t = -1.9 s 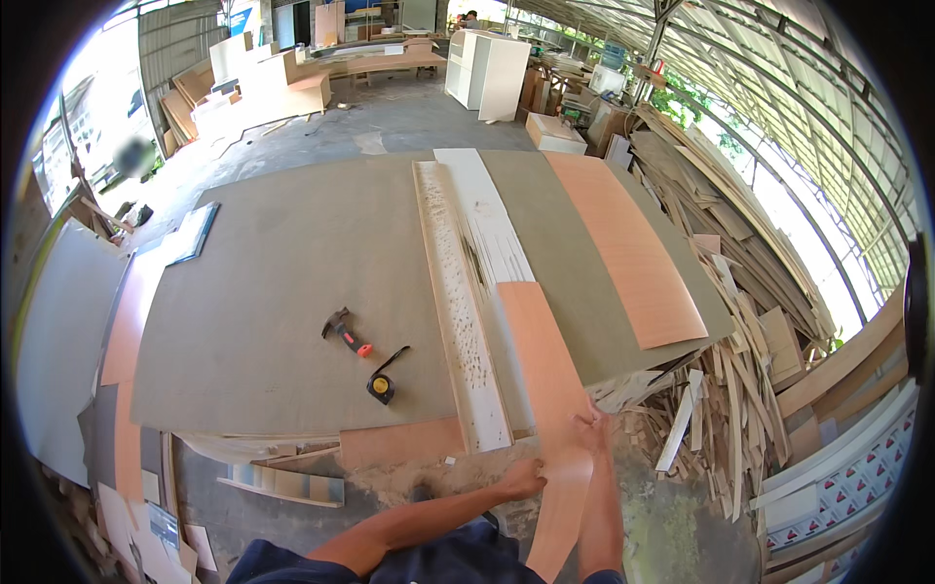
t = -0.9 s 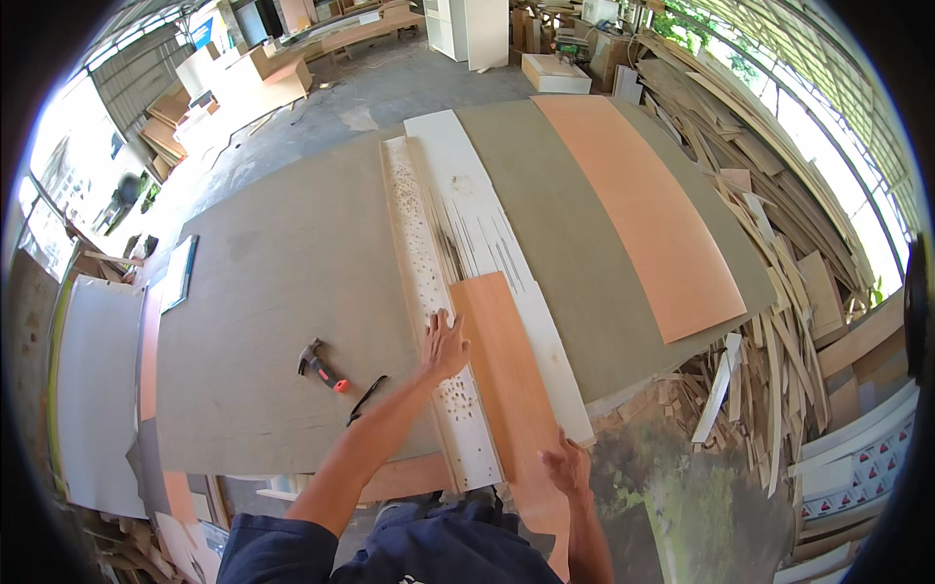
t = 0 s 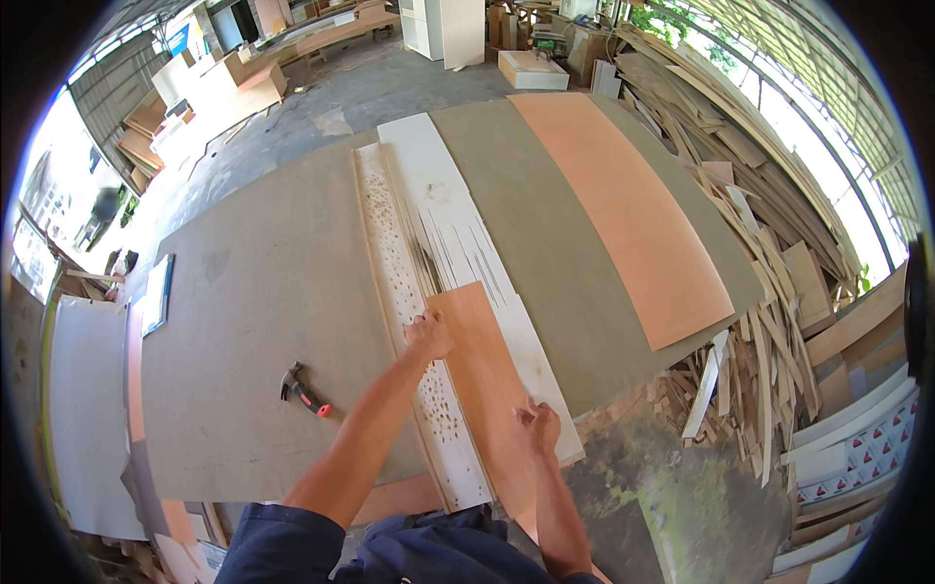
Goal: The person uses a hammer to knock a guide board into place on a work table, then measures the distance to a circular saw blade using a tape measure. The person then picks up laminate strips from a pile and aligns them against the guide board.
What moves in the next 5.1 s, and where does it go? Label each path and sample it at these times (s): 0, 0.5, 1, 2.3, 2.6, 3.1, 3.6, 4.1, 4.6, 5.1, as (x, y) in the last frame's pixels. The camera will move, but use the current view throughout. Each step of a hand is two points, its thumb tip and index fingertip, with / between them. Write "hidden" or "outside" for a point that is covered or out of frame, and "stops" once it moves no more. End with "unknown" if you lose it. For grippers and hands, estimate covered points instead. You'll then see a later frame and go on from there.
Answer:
long peach wood-grain laminate sheet: (492, 397) (487, 387) (482, 371) (475, 348) (471, 330) (467, 326) (459, 320) (462, 305) (469, 301) (460, 295)
left hand: (445, 340)/(434, 319) (443, 334)/(434, 328) (445, 332)/(439, 327) (450, 342)/(446, 340) (448, 339)/(443, 337) (443, 334)/(436, 333) (447, 336)/(442, 331) stops
right hand: (521, 406)/(525, 408) (515, 401)/(523, 391) (508, 384)/(515, 377) (526, 400)/(528, 399) (503, 352)/(507, 361) (526, 401)/(535, 383) (520, 385)/(522, 392) (513, 364)/(515, 352) (529, 393)/(533, 402) (510, 362)/(514, 348)

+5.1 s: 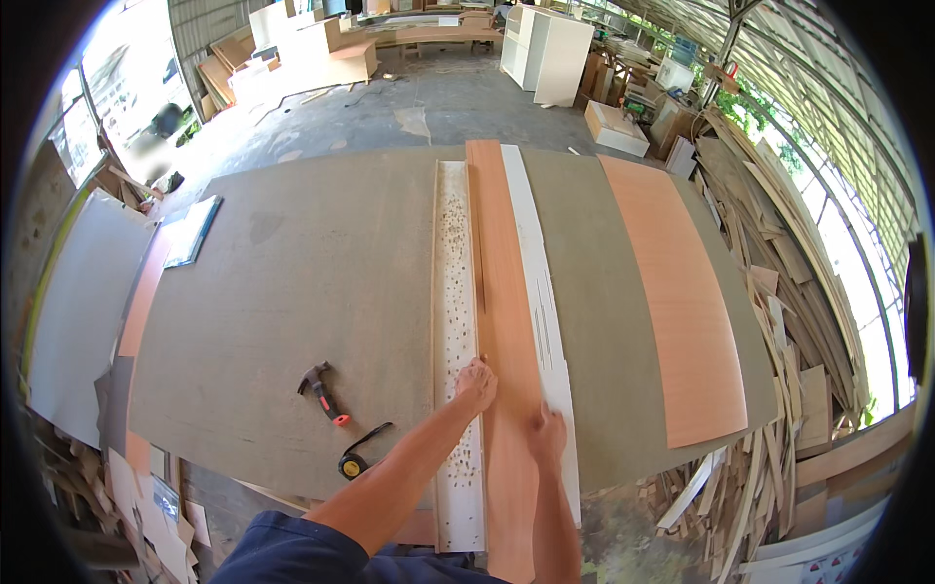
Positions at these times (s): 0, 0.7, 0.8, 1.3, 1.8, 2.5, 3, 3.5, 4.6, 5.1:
long peach wood-grain laminate sheet: (508, 343) (513, 326) (507, 325) (515, 330) (508, 329) (510, 333) (511, 341) (516, 340) (515, 334) (510, 313)
right hand: (537, 423)/(545, 410) (541, 399)/(545, 406) (539, 394)/(544, 394) (549, 490)/(550, 491) (541, 402)/(544, 402) (543, 418)/(546, 425) (544, 484)/(549, 475) (538, 402)/(543, 405) (540, 409)/(544, 397) (543, 437)/(542, 440)

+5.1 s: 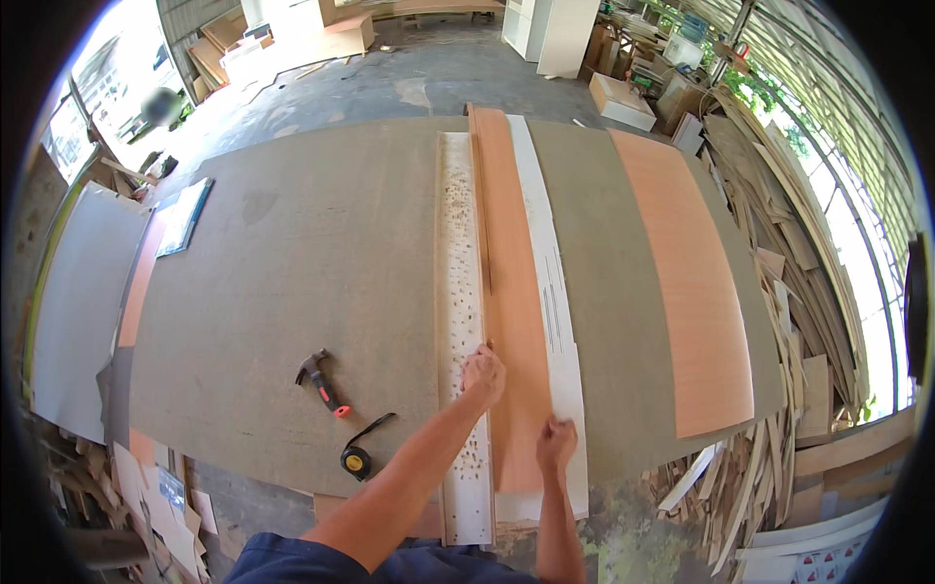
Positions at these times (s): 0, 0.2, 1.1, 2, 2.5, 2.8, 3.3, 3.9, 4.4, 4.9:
long peach wood-grain laminate sheet: (514, 292) (511, 270) (506, 243) (515, 199) (524, 209) (522, 212) (513, 207) (527, 199) (607, 178) (707, 221)
thin narrow peach laminate strip: hidden hidden hidden (481, 198) (477, 201) (475, 204) (459, 162) (302, 106) (169, 203) (156, 259)
left hand: (488, 371)/(482, 358) (487, 365)/(478, 354) (489, 378)/(481, 357) (475, 348)/(468, 331) (485, 212)/(479, 196) (475, 214)/(473, 201) (456, 185)/(449, 180) (212, 151)/(214, 142) (38, 378)/(35, 366) unknown
right hand: (549, 422)/(547, 425) (541, 365)/(543, 364) (537, 358)/(545, 355) (540, 288)/(549, 282) (565, 301)/(572, 293) (564, 302)/(570, 296) (558, 299)/(564, 291) (584, 299)/(581, 298) (691, 242)/(685, 239) (807, 326)/(799, 314)

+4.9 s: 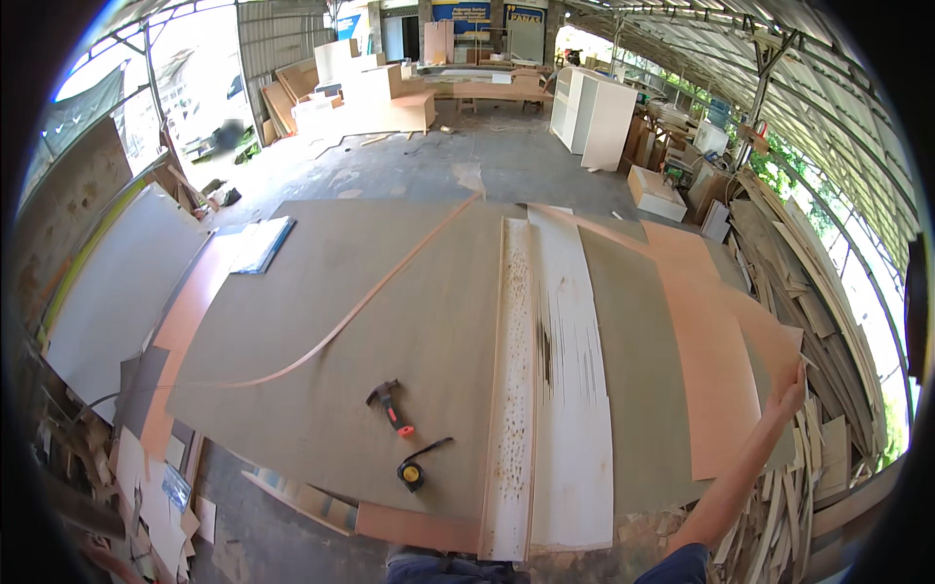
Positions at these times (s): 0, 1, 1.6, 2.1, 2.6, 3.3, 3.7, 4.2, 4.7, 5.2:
long peach wood-grain laminate sheet: (716, 292) (721, 446) (631, 473) (646, 498) (635, 506) (620, 534) (662, 539) (644, 510) (640, 530) (625, 480)
thin narrow peach laminate strip: (264, 270) (258, 366) (340, 381) (319, 373) (333, 338) stops
right hand: (802, 364)/(796, 357) outside outside outside outside outside outside (659, 566)/(666, 554) outside (635, 536)/(643, 518)

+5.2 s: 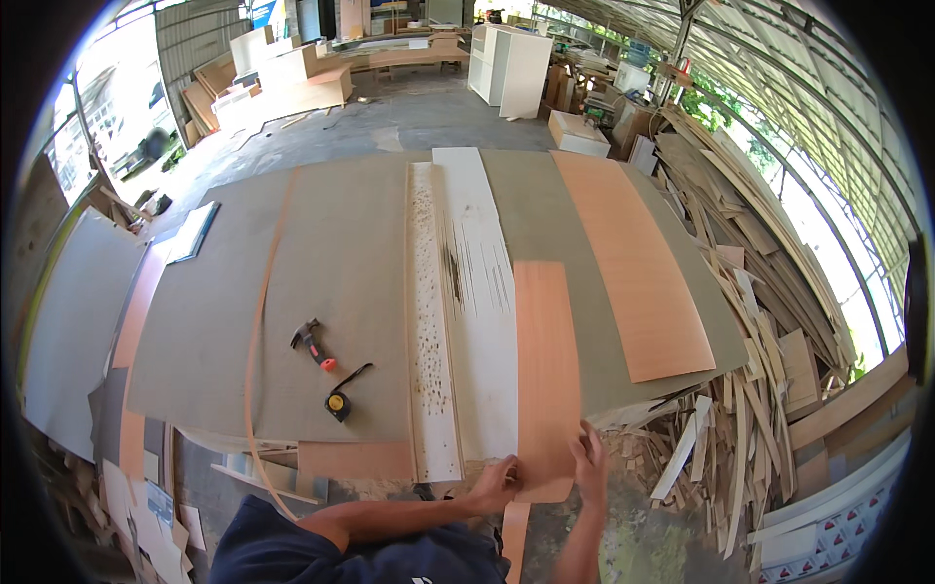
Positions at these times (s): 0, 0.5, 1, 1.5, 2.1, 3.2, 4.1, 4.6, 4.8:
long peach wood-grain laminate sheet: (548, 383) (488, 388) (478, 399) (473, 402) (473, 387) (475, 355) (473, 341) (473, 320) (475, 316)
left hand: (521, 482)/(519, 470) (467, 454)/(461, 449) (433, 355)/(431, 342) (445, 350)/(444, 327) (449, 335)/(440, 327) (453, 331)/(453, 335) (461, 327)/(458, 338) stops
right hand: (572, 440)/(579, 422) (507, 423)/(521, 403) (498, 441)/(508, 422) (493, 441)/(502, 423) (490, 411)/(497, 401) (492, 350)/(489, 345) (501, 382)/(501, 387) (495, 376)/(505, 358) (506, 418)/(515, 410)

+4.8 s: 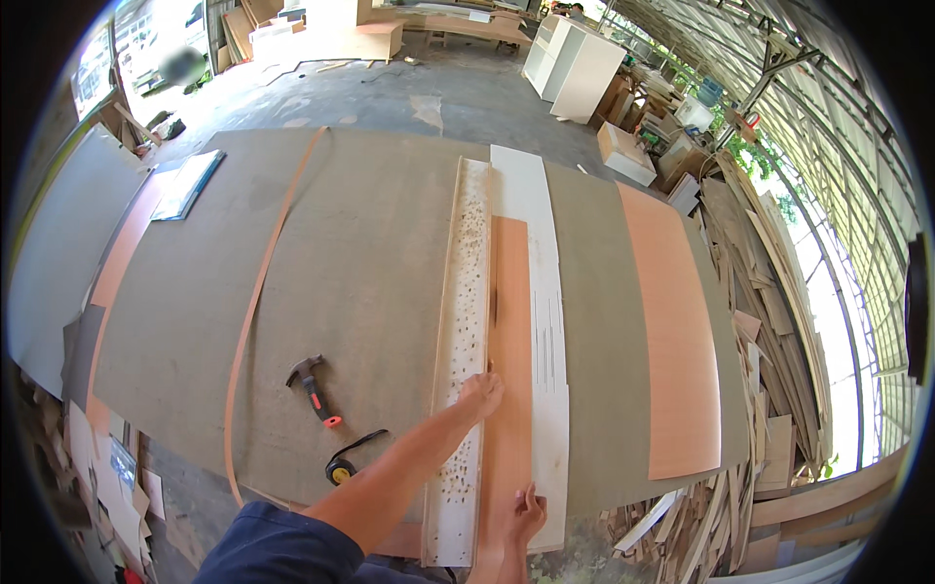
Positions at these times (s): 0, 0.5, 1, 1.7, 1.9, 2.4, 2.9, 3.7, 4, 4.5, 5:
long peach wood-grain laminate sheet: (511, 372) (513, 352) (512, 346) (508, 341) (508, 335) (510, 334) (512, 335) stops
right hand: (520, 488)/(530, 481) (525, 406)/(530, 400) (526, 461)/(526, 456) (524, 482)/(525, 485) (531, 432)/(528, 440) (525, 490)/(531, 484) (529, 410)/(531, 412) (531, 413)/(534, 415) (524, 493)/(531, 483) (531, 413)/(534, 413) (530, 473)/(529, 476)

